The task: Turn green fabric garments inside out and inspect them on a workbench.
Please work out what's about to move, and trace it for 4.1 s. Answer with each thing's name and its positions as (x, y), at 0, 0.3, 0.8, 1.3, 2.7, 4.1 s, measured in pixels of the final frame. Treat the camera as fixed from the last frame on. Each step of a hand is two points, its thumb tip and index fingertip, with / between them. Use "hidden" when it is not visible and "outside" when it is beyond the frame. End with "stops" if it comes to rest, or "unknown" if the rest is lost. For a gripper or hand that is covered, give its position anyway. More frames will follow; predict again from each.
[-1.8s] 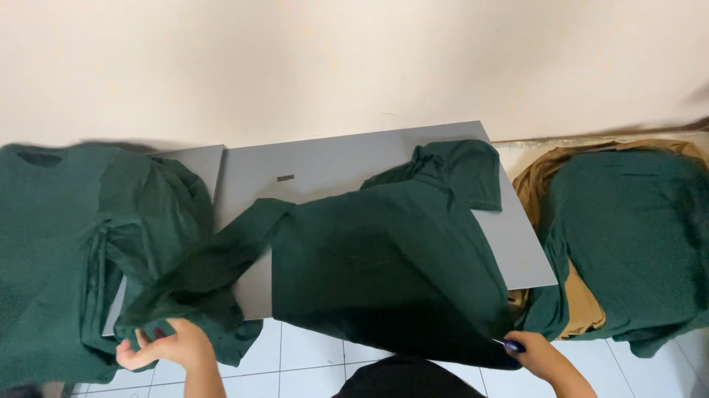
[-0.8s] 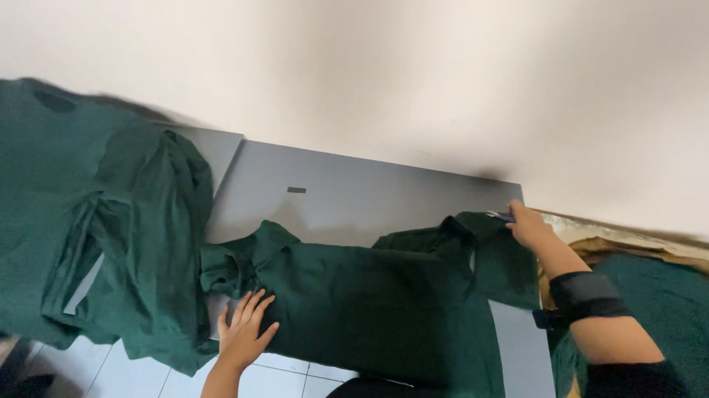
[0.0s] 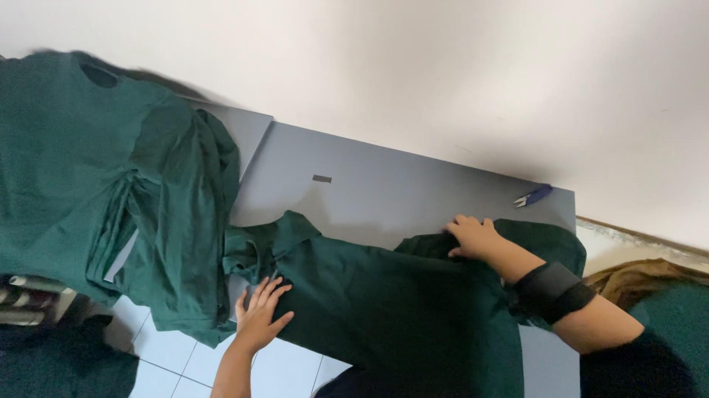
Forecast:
dark green long-sleeved shirt: (404, 304) (405, 315) (407, 348) (429, 297) (395, 281) (395, 350)
left hand: (292, 315)/(289, 289) (286, 296)/(287, 286) (313, 233)/(312, 229) (215, 108)/(230, 104) (306, 362)/(311, 352) (342, 360)/(355, 358)
right hand: (449, 249)/(447, 232) (468, 259)/(464, 249) (564, 314)/(552, 288) (652, 186)/(629, 170) outside (416, 390)/(414, 365)

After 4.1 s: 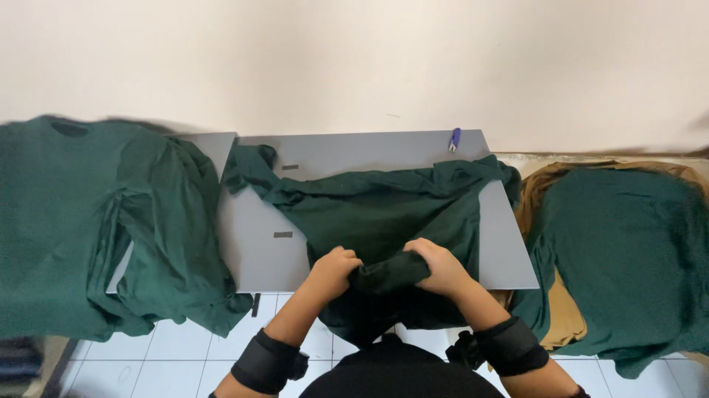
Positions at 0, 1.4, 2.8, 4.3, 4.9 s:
dark green long-sleeved shirt: (388, 238) (371, 260) (384, 216) (368, 231) (341, 205)
left hand: (350, 273)/(360, 267) (354, 224)/(364, 207) (208, 156)/(225, 151) (296, 271)/(296, 261) (107, 162)/(118, 158)
right hand: (412, 269)/(405, 249) (384, 286)/(378, 267) (533, 198)/(510, 184) (406, 265)/(419, 284) (556, 156)/(541, 163)

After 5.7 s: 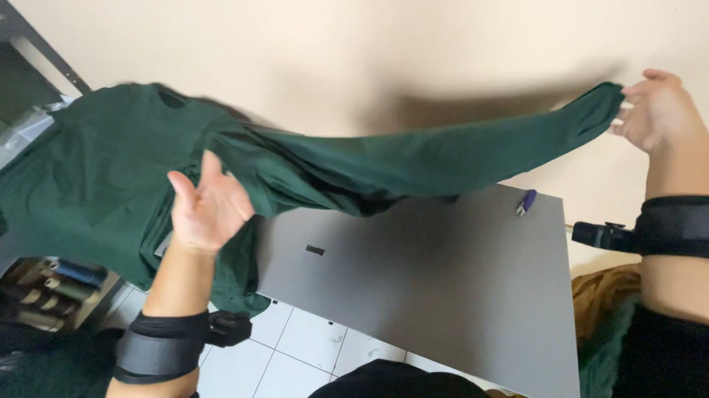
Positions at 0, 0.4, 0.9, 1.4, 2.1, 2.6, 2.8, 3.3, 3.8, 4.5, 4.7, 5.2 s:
dark green long-sleeved shirt: (382, 166) (393, 204) (413, 251) (442, 267) (474, 254) (485, 191) (456, 242) (437, 235) (430, 246) (424, 230) (423, 250) (430, 248)
left hand: (167, 178)/(217, 158) (248, 209)/(300, 203) (371, 328)/(389, 316) (384, 301)/(373, 305) (432, 208)/(434, 200) (349, 193)/(350, 185) (343, 266)/(337, 263) (352, 254)/(351, 237) (304, 210)/(298, 205) (312, 210)/(311, 211) (332, 243)/(321, 245) (376, 217)/(377, 216)
right hand: (639, 79)/(649, 62) (434, 236)/(429, 217) (454, 332)/(445, 330) (524, 340)/(518, 327) (529, 325)/(535, 305) (567, 293)/(554, 267) (532, 331)/(525, 313) (501, 307)/(499, 304) (498, 301)/(504, 294) (586, 312)/(582, 304) (526, 315)/(529, 311) (540, 309)/(538, 286)

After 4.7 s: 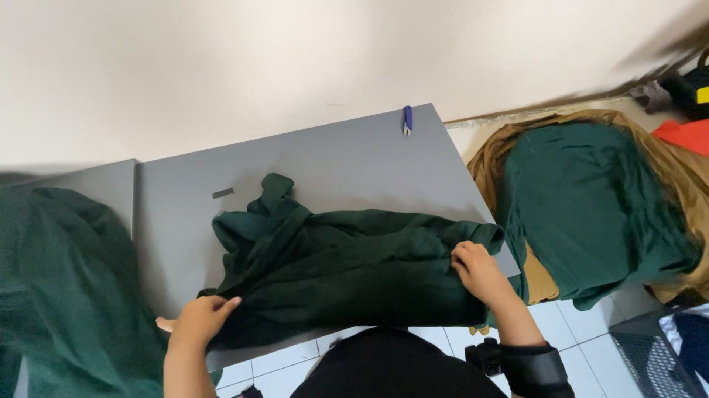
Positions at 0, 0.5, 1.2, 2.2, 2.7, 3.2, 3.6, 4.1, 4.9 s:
dark green long-sleeved shirt: (343, 271) (348, 259) (366, 249) (341, 275) (317, 267) (335, 269) stops
blue thread snips: (408, 121) (408, 121) (408, 121) (408, 121) (408, 121) (408, 121) (418, 123) (444, 161) (447, 227)
left hand: (238, 299)/(227, 307) (271, 237)/(272, 234) (255, 261)/(252, 260) (265, 327)/(247, 287) (231, 296)/(216, 270) (284, 283)/(257, 264) (294, 295)/(268, 277) (287, 293)/(261, 275) (282, 285)/(257, 266)
right hand: (456, 259)/(457, 254) (465, 248)/(455, 229) (452, 258)/(459, 248) (447, 269)/(444, 258) (467, 266)/(458, 256) (481, 175)/(471, 169) (440, 122)/(411, 118) (450, 166)/(447, 155) (432, 231)/(437, 237)

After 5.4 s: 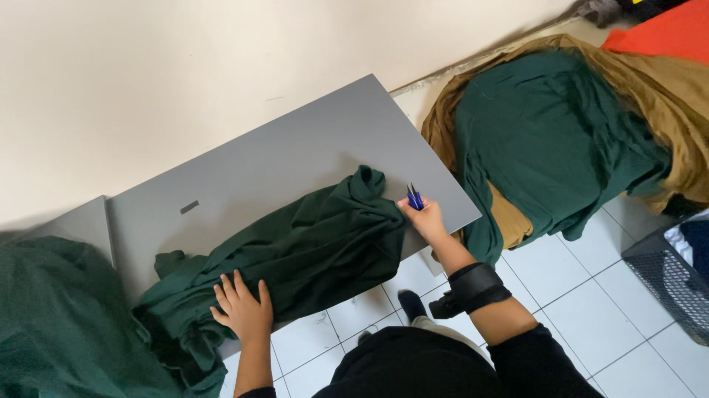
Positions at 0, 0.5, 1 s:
blue thread snips: (414, 198) (417, 206) (405, 214)
right hand: (400, 203)/(402, 206) (416, 212)/(415, 205) (409, 218)/(410, 222)

